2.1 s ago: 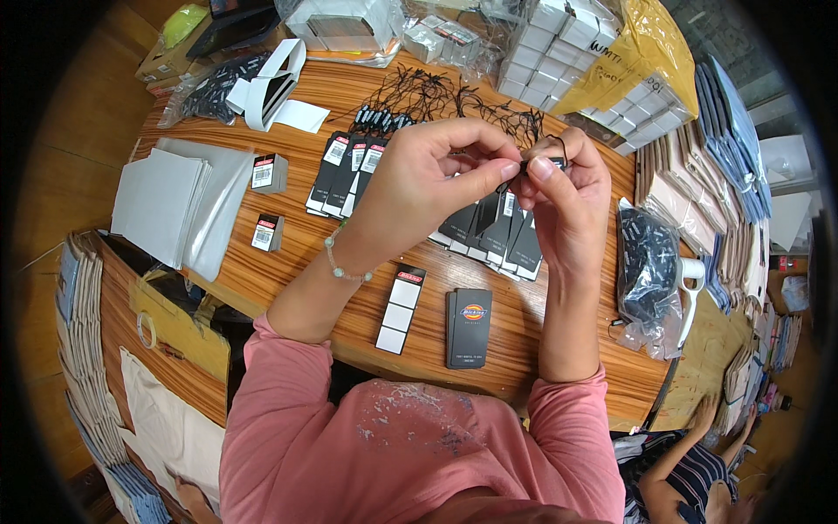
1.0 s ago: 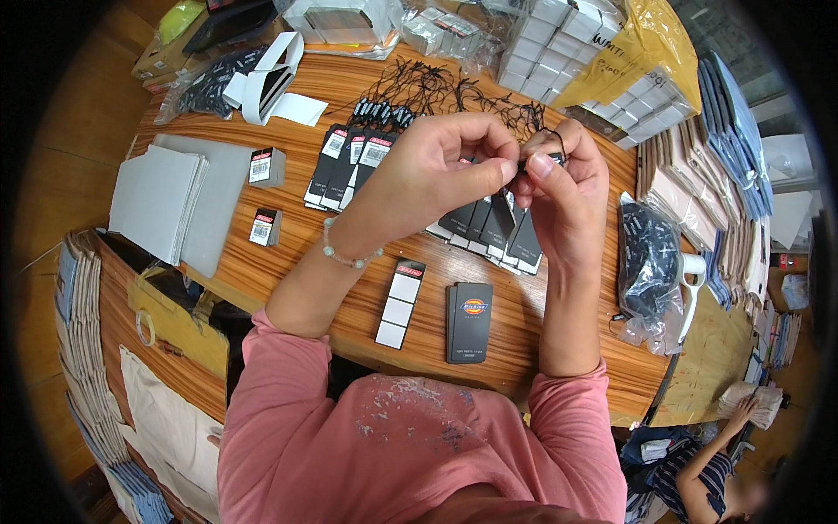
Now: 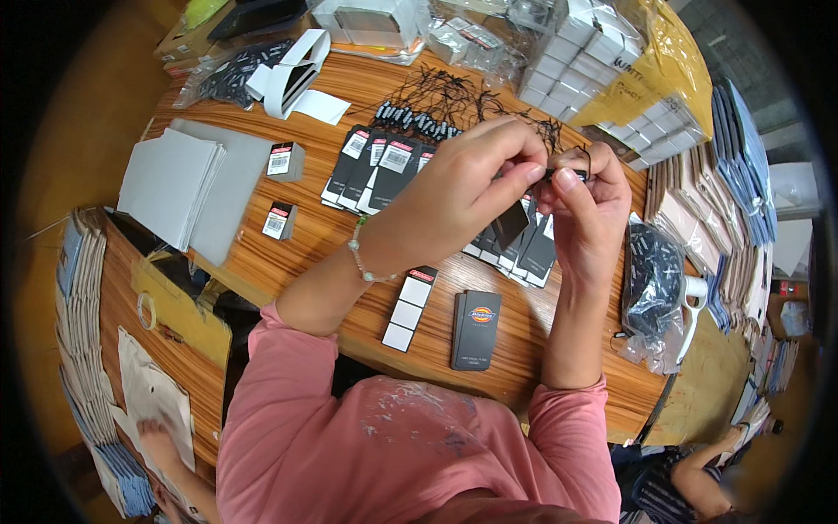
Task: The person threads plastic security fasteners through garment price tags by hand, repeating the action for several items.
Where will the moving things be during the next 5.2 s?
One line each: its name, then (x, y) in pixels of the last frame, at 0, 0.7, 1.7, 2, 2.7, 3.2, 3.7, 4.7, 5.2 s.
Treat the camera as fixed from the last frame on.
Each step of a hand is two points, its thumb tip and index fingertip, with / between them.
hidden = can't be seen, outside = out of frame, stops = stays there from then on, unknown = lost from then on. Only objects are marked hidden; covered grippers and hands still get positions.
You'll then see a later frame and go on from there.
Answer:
black price tag with string fastener: (511, 223) (514, 227) (521, 212) (523, 208) (521, 216) hidden hidden hidden (507, 214)
left hand: (536, 171)/(531, 169) (541, 181)/(539, 192) (546, 176)/(540, 182) (538, 162)/(543, 156) (529, 171)/(535, 163) (538, 171)/(539, 165) (541, 168)/(536, 170) (535, 161)/(531, 172) (544, 171)/(549, 181)
right hand: (560, 170)/(578, 178) (566, 178)/(574, 181) (569, 168)/(579, 179) (580, 163)/(585, 174) (563, 163)/(578, 177) (564, 166)/(577, 177) (562, 168)/(573, 175) (564, 165)/(572, 171) (558, 163)/(548, 158)

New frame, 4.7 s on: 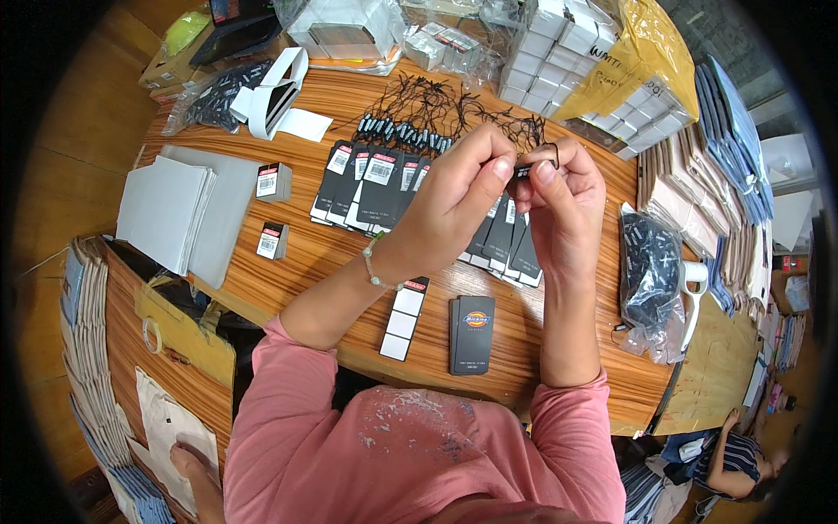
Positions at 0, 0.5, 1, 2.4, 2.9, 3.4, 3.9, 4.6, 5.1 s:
black price tag with string fastener: hidden (483, 219) (487, 209) (476, 201) (469, 180) (468, 199) (484, 191) (488, 225) (486, 231)
left hand: (506, 163)/(505, 174) (516, 172)/(524, 182) (493, 151)/(491, 128) (507, 166)/(496, 148) (479, 167)/(477, 137) (462, 165)/(448, 144) (482, 180)/(475, 149) (497, 191)/(504, 165) (499, 188)/(504, 162)
right hand: (537, 164)/(545, 169) (530, 163)/(520, 158) (520, 164)/(525, 160) (524, 177)/(530, 173) (508, 182)/(509, 179) (496, 185)/(492, 189) (505, 175)/(496, 169) (506, 188)/(502, 180) (508, 185)/(506, 181)

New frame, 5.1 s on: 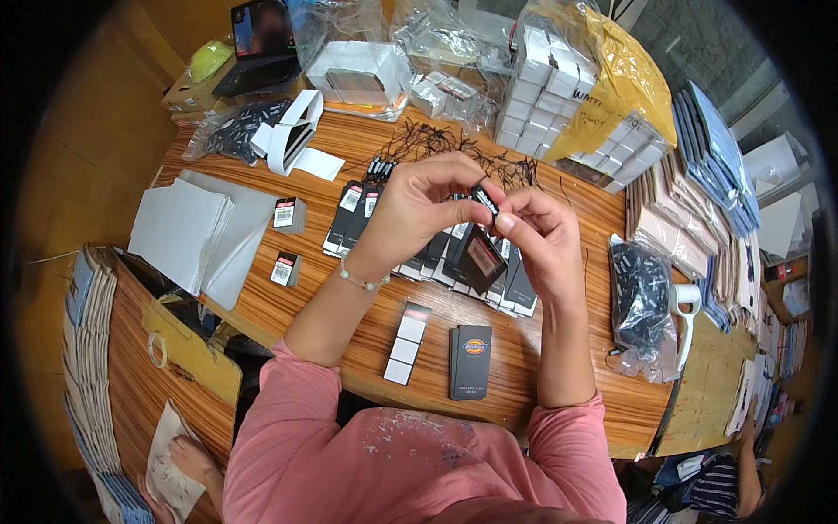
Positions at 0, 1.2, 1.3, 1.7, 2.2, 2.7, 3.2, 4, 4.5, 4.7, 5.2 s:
black price tag with string fastener: (481, 258) (494, 259) (490, 254) (496, 268) (486, 256) (499, 262) (498, 263) (490, 272) (494, 272) (496, 263) (487, 269)
left hand: (490, 220)/(495, 199) (487, 233)/(491, 207) (486, 232)/(490, 206) (487, 230)/(491, 203) (483, 221)/(487, 194) (486, 228)/(492, 207) (487, 238)/(489, 209) (492, 243)/(497, 217) (492, 229)/(498, 211) (492, 223)/(497, 206) (486, 228)/(494, 206)
right hand: (499, 219)/(497, 216) (499, 225)/(495, 225) (499, 225)/(494, 225) (502, 225)/(496, 223) (498, 224)/(490, 219) (496, 232)/(498, 235) (504, 234)/(503, 237) (499, 242)/(504, 244) (505, 237)/(506, 242) (506, 233)/(508, 237) (498, 239)/(503, 238)

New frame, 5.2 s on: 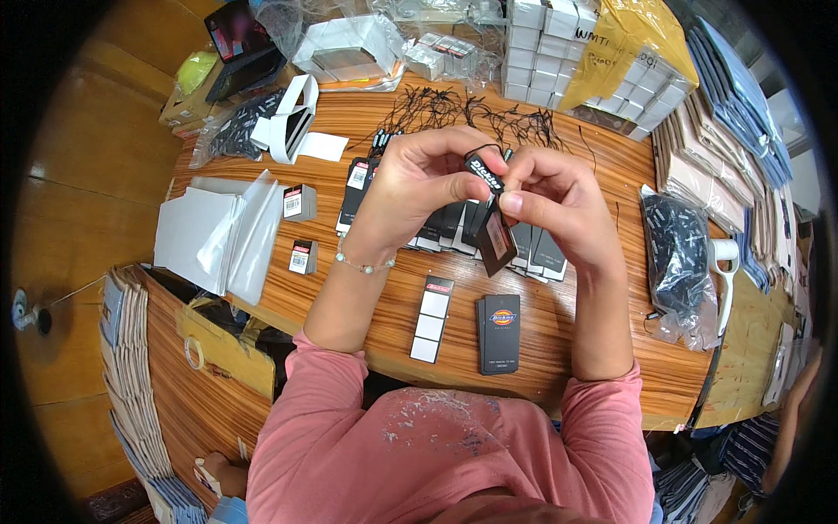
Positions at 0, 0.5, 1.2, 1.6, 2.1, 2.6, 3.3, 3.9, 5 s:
black price tag with string fastener: (495, 238) (512, 228) (490, 223) (466, 250) (514, 224) (507, 205) (515, 444) outside outside
left hand: (487, 191)/(494, 165) (496, 195)/(496, 163) (491, 199)/(494, 167) (499, 222)/(502, 189) (500, 231)/(507, 203) (484, 203)/(504, 184) (584, 357)/(629, 333) outside outside/(192, 521)
right hand: (504, 203)/(510, 201) (508, 185)/(505, 183) (505, 185)/(504, 178) (522, 188)/(518, 155) (514, 229)/(518, 199) (515, 216)/(524, 201) (606, 401)/(641, 414) outside outside

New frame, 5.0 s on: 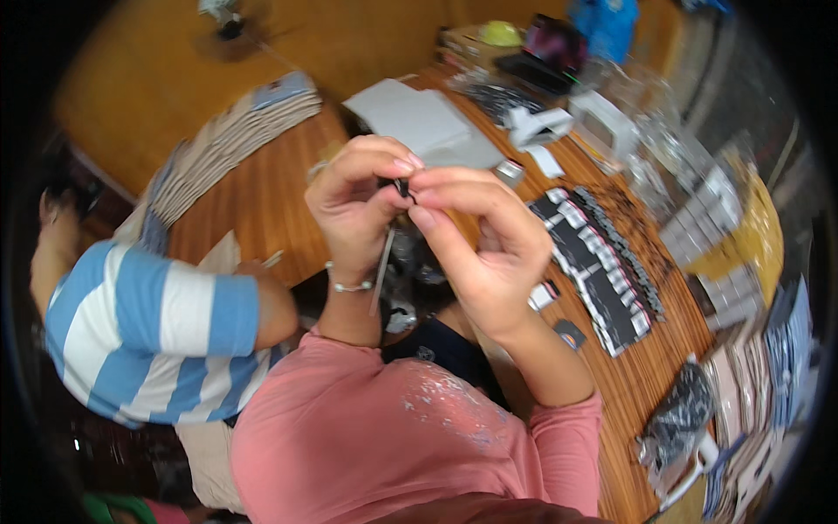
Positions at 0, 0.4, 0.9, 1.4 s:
black price tag with string fastener: (384, 262) (477, 163) (517, 120) (513, 110)
left hand: (408, 200)/(404, 170) (454, 145)/(456, 135) (518, 67)/(514, 75) (520, 69)/(516, 77)
right hand: (422, 212)/(429, 199) (561, 167)/(558, 163) (549, 138)/(545, 139) (564, 165)/(560, 167)

